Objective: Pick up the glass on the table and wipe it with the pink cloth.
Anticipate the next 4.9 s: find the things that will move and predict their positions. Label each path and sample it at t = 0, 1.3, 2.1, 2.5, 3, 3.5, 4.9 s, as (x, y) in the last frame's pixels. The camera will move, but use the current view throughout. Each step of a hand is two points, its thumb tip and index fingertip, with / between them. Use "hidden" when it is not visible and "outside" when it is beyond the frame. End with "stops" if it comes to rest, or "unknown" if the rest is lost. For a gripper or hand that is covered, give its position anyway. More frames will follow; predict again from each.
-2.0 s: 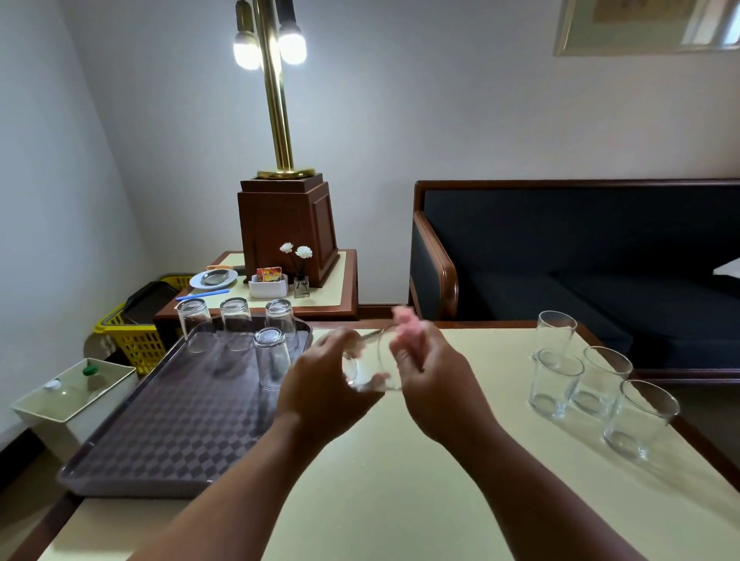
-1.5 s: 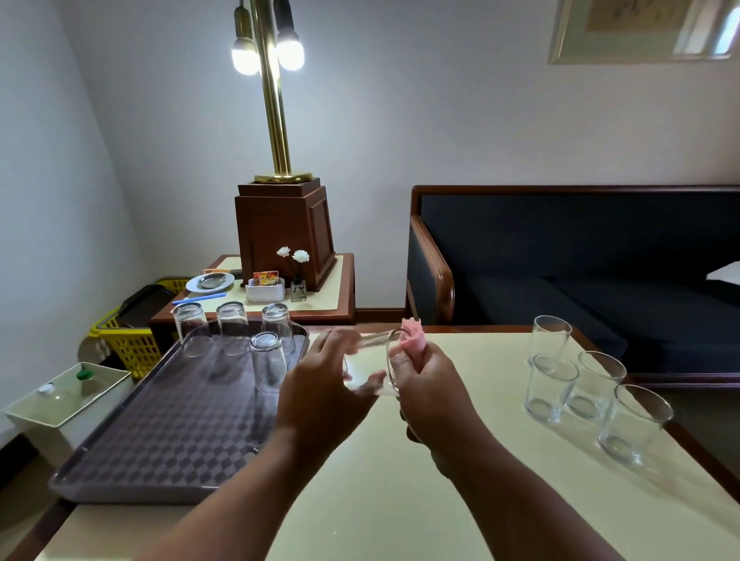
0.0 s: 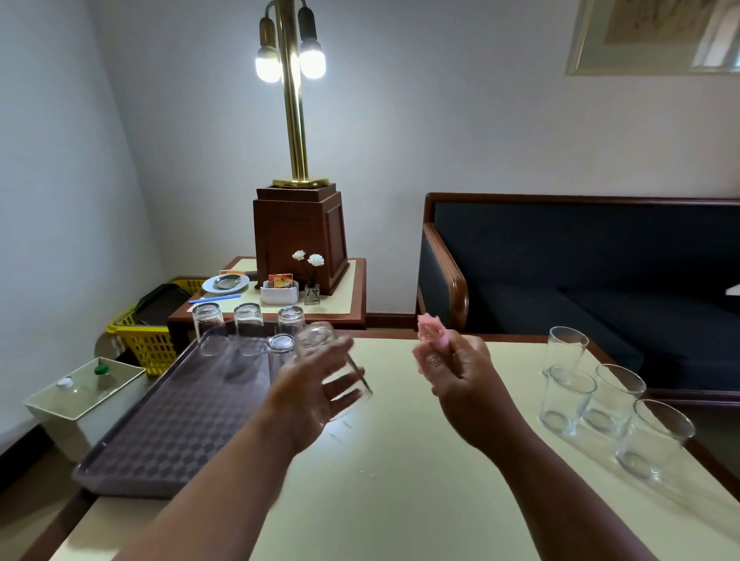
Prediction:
clear drinking glass: (333, 362) (384, 378) (397, 388) (401, 387) (398, 379) (392, 373) (277, 387)
pink cloth: (431, 335) (422, 368) (432, 368) (436, 364) (428, 361) (397, 348) (356, 429)
left hand: (356, 339)/(347, 344) (407, 401)/(391, 357) (420, 411)/(402, 369) (424, 410)/(406, 368) (426, 408)/(408, 363) (417, 402)/(401, 355) (290, 369)/(264, 370)
right hand: (417, 343)/(416, 333) (404, 363)/(401, 356) (412, 356)/(413, 355) (417, 351)/(418, 347) (412, 349)/(409, 340) (403, 355)/(396, 331) (334, 468)/(354, 418)

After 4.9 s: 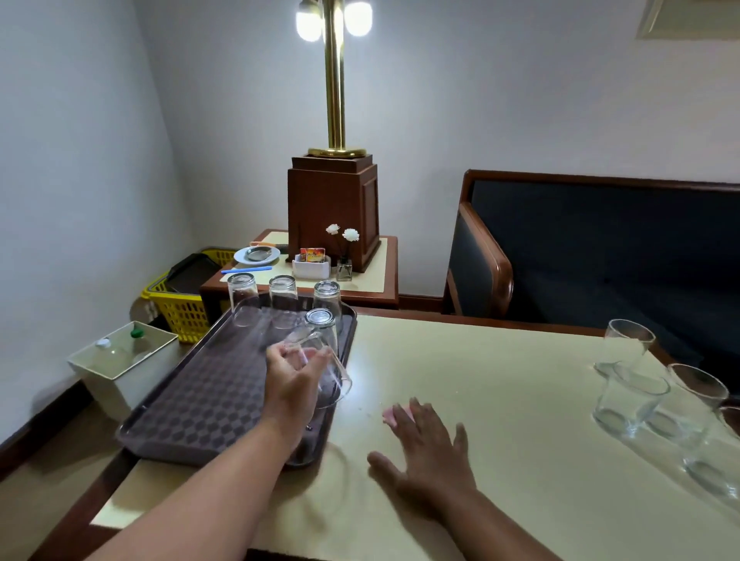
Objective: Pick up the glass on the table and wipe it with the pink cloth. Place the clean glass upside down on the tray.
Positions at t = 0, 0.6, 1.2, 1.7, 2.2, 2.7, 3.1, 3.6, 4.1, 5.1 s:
clear drinking glass: (317, 364) (269, 337) (262, 336) stops
clear drinking glass: (627, 403) (627, 403) (627, 403) (627, 403) (627, 403) (535, 375) (421, 341) (382, 336) (407, 321) (417, 320)
pink cloth: (397, 414) (372, 355) (372, 355) (372, 355) (643, 493) (573, 460) (449, 336) (392, 309) (431, 340) (431, 315)
left hand: (332, 347)/(303, 345) (284, 333)/(255, 317) (296, 391)/(298, 362) (442, 435)/(441, 423) (640, 429)/(597, 366) (561, 387)/(530, 358) (440, 344)/(417, 332) (407, 372)/(378, 315) (429, 361)/(408, 310) (428, 361)/(409, 293)
right hand: (375, 453)/(394, 402) (358, 369)/(373, 342) (388, 416)/(403, 381) (561, 527)/(562, 459) (673, 506)/(659, 489) (607, 461)/(611, 475) (489, 350)/(480, 318) (418, 319)/(409, 289) (444, 327)/(435, 299) (454, 316)/(449, 280)

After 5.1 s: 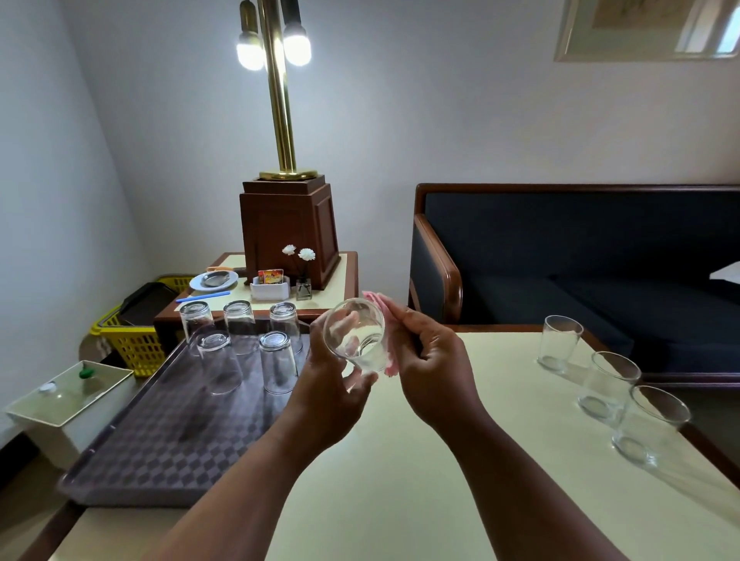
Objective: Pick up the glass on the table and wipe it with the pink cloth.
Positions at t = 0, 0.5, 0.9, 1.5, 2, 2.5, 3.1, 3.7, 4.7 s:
clear drinking glass: (358, 335) (353, 332) (359, 327) (360, 333) (359, 329) (371, 324) (359, 327) (371, 330) (365, 325)
pink cloth: (383, 327) (385, 331) (392, 333) (383, 324) (387, 331) (395, 333) (385, 324) (401, 345) (399, 328)
left hand: (372, 373)/(348, 311) (386, 366)/(353, 317) (385, 362)/(344, 300) (379, 375)/(350, 306) (390, 366)/(360, 314) (389, 361)/(349, 294) (388, 365)/(349, 315) (396, 365)/(356, 297) (399, 358)/(346, 295)
right hand: (388, 329)/(382, 296) (392, 332)/(383, 303) (396, 328)/(390, 300) (392, 324)/(388, 291) (394, 327)/(389, 297) (400, 324)/(395, 295) (390, 329)/(386, 293) (405, 334)/(401, 305) (402, 326)/(397, 295)

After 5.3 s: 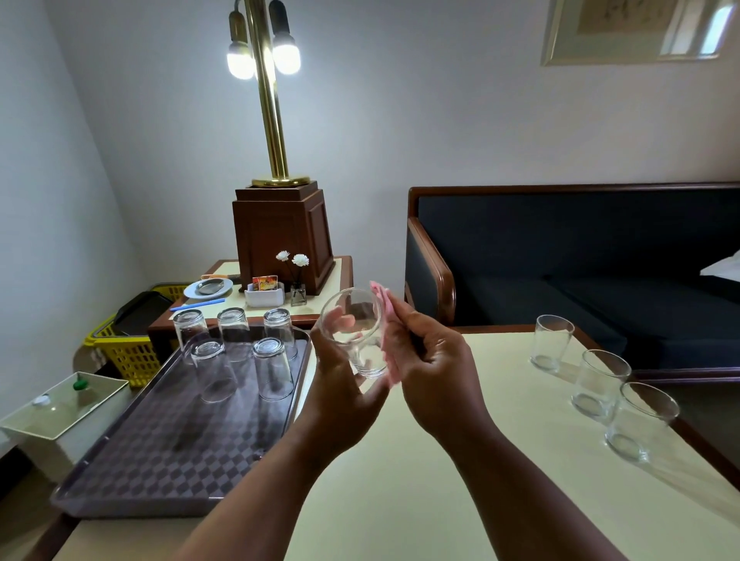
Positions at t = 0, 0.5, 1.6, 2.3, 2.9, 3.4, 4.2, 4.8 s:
clear drinking glass: (356, 331) (364, 330) (367, 327) (369, 328) (365, 330) (358, 363) (367, 357) (381, 358)
pink cloth: (385, 326) (395, 333) (399, 334) (401, 336) (397, 319) (380, 353) (399, 347) (410, 345)
left hand: (392, 369)/(355, 315) (383, 371)/(353, 311) (398, 364)/(349, 298) (398, 370)/(354, 303) (399, 369)/(358, 309) (348, 388)/(359, 331) (359, 371)/(353, 329) (387, 373)/(370, 330)
right hand: (390, 326)/(386, 293) (399, 325)/(393, 298) (403, 325)/(398, 296) (404, 331)/(402, 298) (404, 318)/(399, 283) (387, 379)/(378, 310) (386, 341)/(382, 346) (401, 343)/(392, 326)

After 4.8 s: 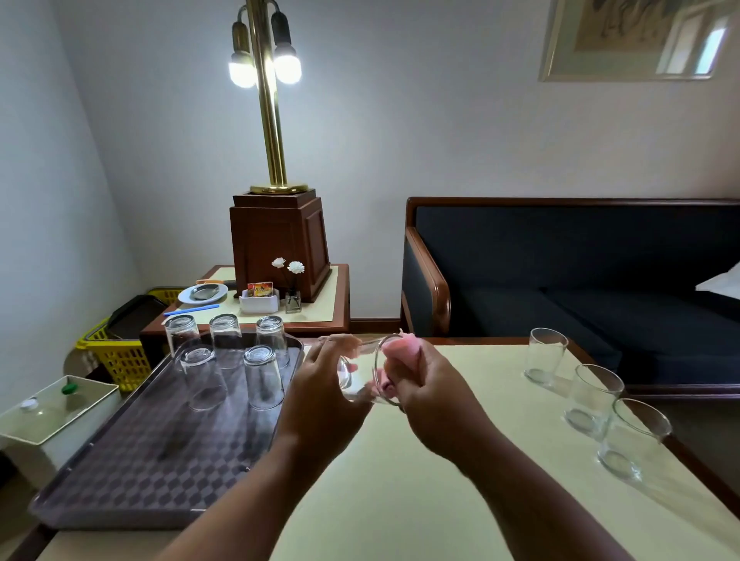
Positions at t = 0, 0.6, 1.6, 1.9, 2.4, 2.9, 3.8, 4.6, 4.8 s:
clear drinking glass: (370, 369) (377, 410) (379, 370) (380, 402) (382, 378) (385, 366) (381, 371) (383, 365) (386, 387)
pink cloth: (399, 357) (394, 379) (408, 351) (397, 371) (405, 360) (420, 355) (408, 355) stops
left hand: (376, 384)/(360, 341) (383, 436)/(382, 378) (387, 390)/(366, 356) (394, 435)/(385, 378) (387, 407)/(370, 372) (388, 383)/(367, 358) (384, 379)/(365, 346) (388, 384)/(378, 350) (392, 407)/(388, 347)
right hand: (390, 354)/(381, 338) (388, 379)/(378, 377) (400, 351)/(389, 348) (394, 372)/(385, 362) (398, 361)/(389, 347) (414, 353)/(401, 344) (404, 356)/(395, 345) (409, 349)/(394, 355) (404, 360)/(397, 365)

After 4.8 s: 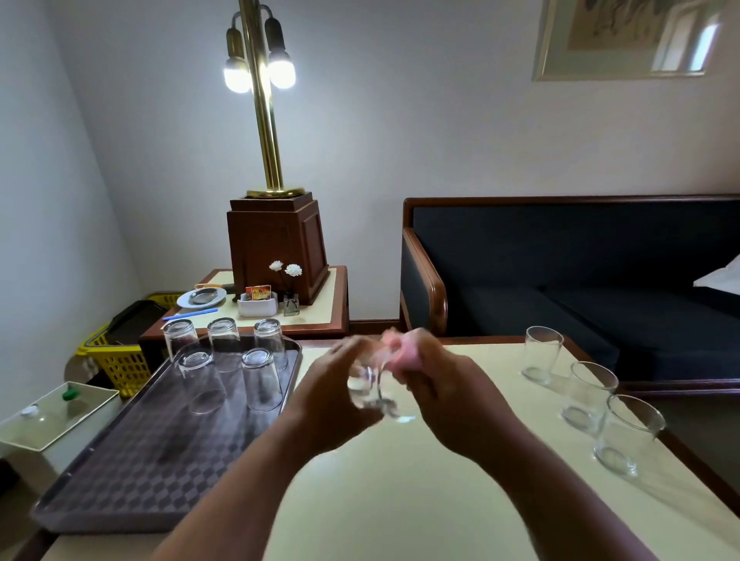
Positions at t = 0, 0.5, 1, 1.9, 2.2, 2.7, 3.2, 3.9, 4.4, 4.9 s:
clear drinking glass: (380, 387) (380, 398) (378, 403) (397, 348) (343, 365) (377, 378) (374, 375) (386, 385) (388, 385) (380, 385)
pink cloth: (402, 352) (391, 363) (384, 368) (427, 330) (355, 379) (410, 343) (388, 350) (396, 356) (396, 355) (388, 358)
left hand: (386, 407)/(381, 348) (388, 419)/(382, 356) (382, 420)/(384, 357) (354, 352)/(373, 369) (327, 320)/(373, 352) (392, 409)/(376, 362) (397, 401)/(378, 357) (408, 413)/(386, 370) (408, 414)/(386, 375) (402, 413)/(376, 379)
right hand: (396, 360)/(389, 365) (388, 368)/(379, 361) (383, 377)/(377, 367) (414, 349)/(421, 338) (358, 393)/(355, 352) (404, 349)/(408, 328) (399, 363)/(384, 322) (409, 365)/(391, 326) (406, 368)/(389, 327) (398, 368)/(382, 333)

